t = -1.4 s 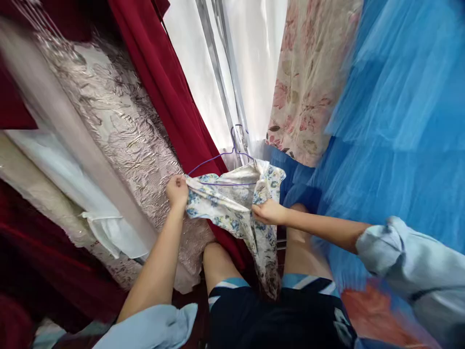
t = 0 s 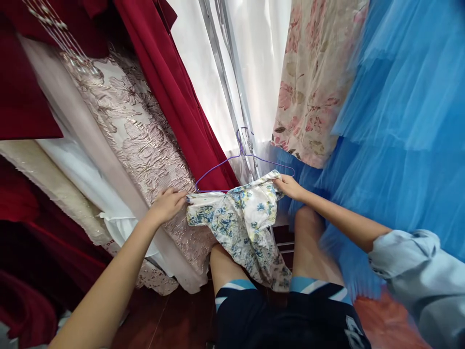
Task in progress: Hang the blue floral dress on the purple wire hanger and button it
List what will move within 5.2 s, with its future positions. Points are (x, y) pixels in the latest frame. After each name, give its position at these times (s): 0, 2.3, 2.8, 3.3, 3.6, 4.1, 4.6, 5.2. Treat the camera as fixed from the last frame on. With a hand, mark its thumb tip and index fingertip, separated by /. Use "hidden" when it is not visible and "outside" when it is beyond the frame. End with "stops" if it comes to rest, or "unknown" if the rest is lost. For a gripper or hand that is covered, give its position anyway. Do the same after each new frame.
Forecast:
white dress with blue floral print: (243, 221) (227, 219) (255, 209) (262, 215) (259, 212) (265, 213) (264, 210) (263, 204)
purple wire hanger: (243, 167) hidden hidden (253, 164) stops
right hand: (274, 180)/(277, 185) (248, 276)/(250, 237) (266, 265)/(255, 259) (267, 227)/(266, 225) (260, 233)/(262, 238) (263, 241)/(270, 248) (257, 190)/(260, 201) (254, 163)/(256, 170)

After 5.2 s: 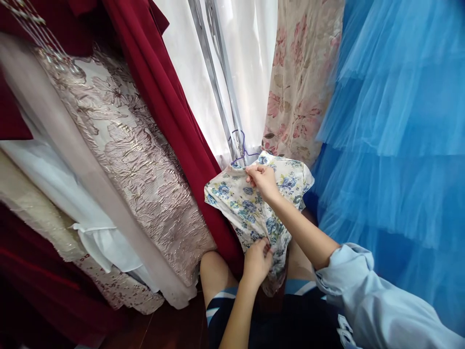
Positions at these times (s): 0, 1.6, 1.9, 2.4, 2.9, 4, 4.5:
white dress with blue floral print: (256, 208) (276, 208) (275, 204) (279, 229) (254, 231) (258, 213) (264, 205)
left hand: (270, 247)/(272, 247) (261, 195)/(263, 197) (252, 197)/(253, 191) (268, 231)/(270, 222) (210, 218)/(211, 217) (224, 171)/(223, 179) (226, 175)/(225, 182)

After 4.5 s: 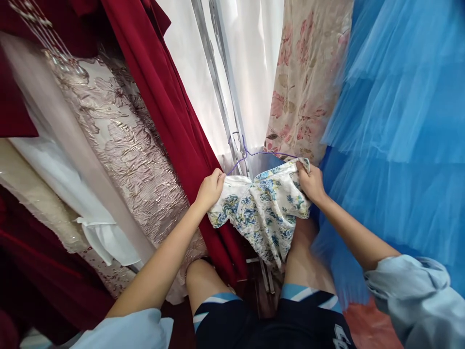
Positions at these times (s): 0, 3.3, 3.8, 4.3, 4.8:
white dress with blue floral print: (262, 208) hidden (236, 230) (235, 230) (246, 220)
purple wire hanger: (248, 163) hidden hidden (232, 173) (232, 173)
right hand: (299, 164)/(297, 173) (260, 276)/(249, 273) (258, 240)/(259, 233) (256, 243)/(258, 252) (243, 206)/(247, 210)

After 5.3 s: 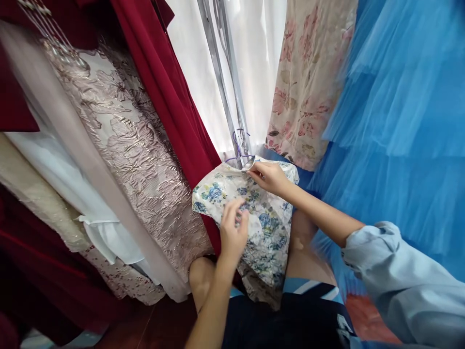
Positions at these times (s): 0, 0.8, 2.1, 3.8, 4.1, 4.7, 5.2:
white dress with blue floral print: (254, 215) (245, 204) (260, 226) (257, 220) (232, 278) (252, 253) (257, 214)
purple wire hanger: (244, 161) (244, 161) (244, 161) hidden (217, 217) (262, 193) (257, 148)
left hand: (247, 211)/(247, 201) (198, 158)/(201, 162) (238, 221)/(238, 231) unknown
right hand: (250, 173)/(252, 177) (259, 203)/(263, 207) (266, 170)/(268, 174) (225, 188)/(226, 193) (210, 252)/(229, 255) (313, 204)/(311, 209) (303, 157)/(299, 163)

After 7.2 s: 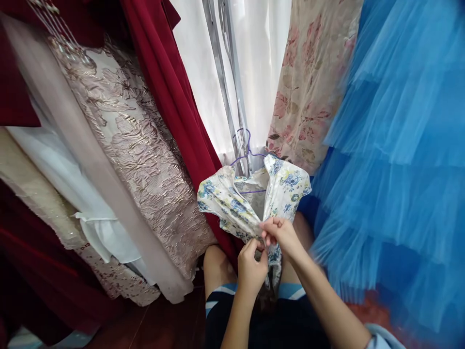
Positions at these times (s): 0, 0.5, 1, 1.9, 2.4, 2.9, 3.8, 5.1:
white dress with blue floral print: (256, 208) (252, 209) (254, 213) (256, 208) (277, 209) (288, 234) (252, 219) (262, 212)
left hand: (264, 250)/(266, 255) (266, 250)/(266, 247) (248, 169)/(250, 172) (192, 186)/(196, 191) (268, 193)/(270, 198) (272, 206)/(279, 215) (208, 195)/(210, 195) (223, 176)/(226, 174)
right hand: (260, 223)/(264, 232) (250, 170)/(253, 175) (252, 175)/(256, 180) (256, 214)/(261, 218) (265, 218)/(261, 214) (291, 210)/(278, 215) (275, 185)/(275, 179) (300, 173)/(300, 176)

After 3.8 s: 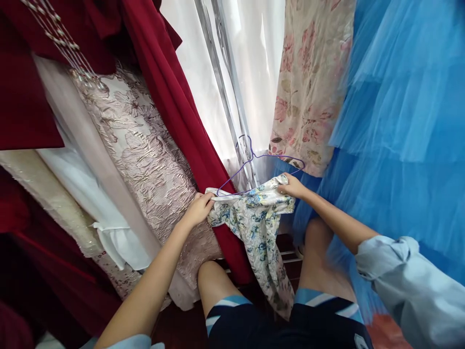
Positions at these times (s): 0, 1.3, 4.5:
white dress with blue floral print: (258, 223) (267, 216) (245, 228)
left hand: (214, 201)/(216, 201) (226, 182)/(229, 180) (247, 248)/(258, 236)
right hand: (279, 188)/(279, 182) (303, 175)/(304, 178) (263, 241)/(264, 244)

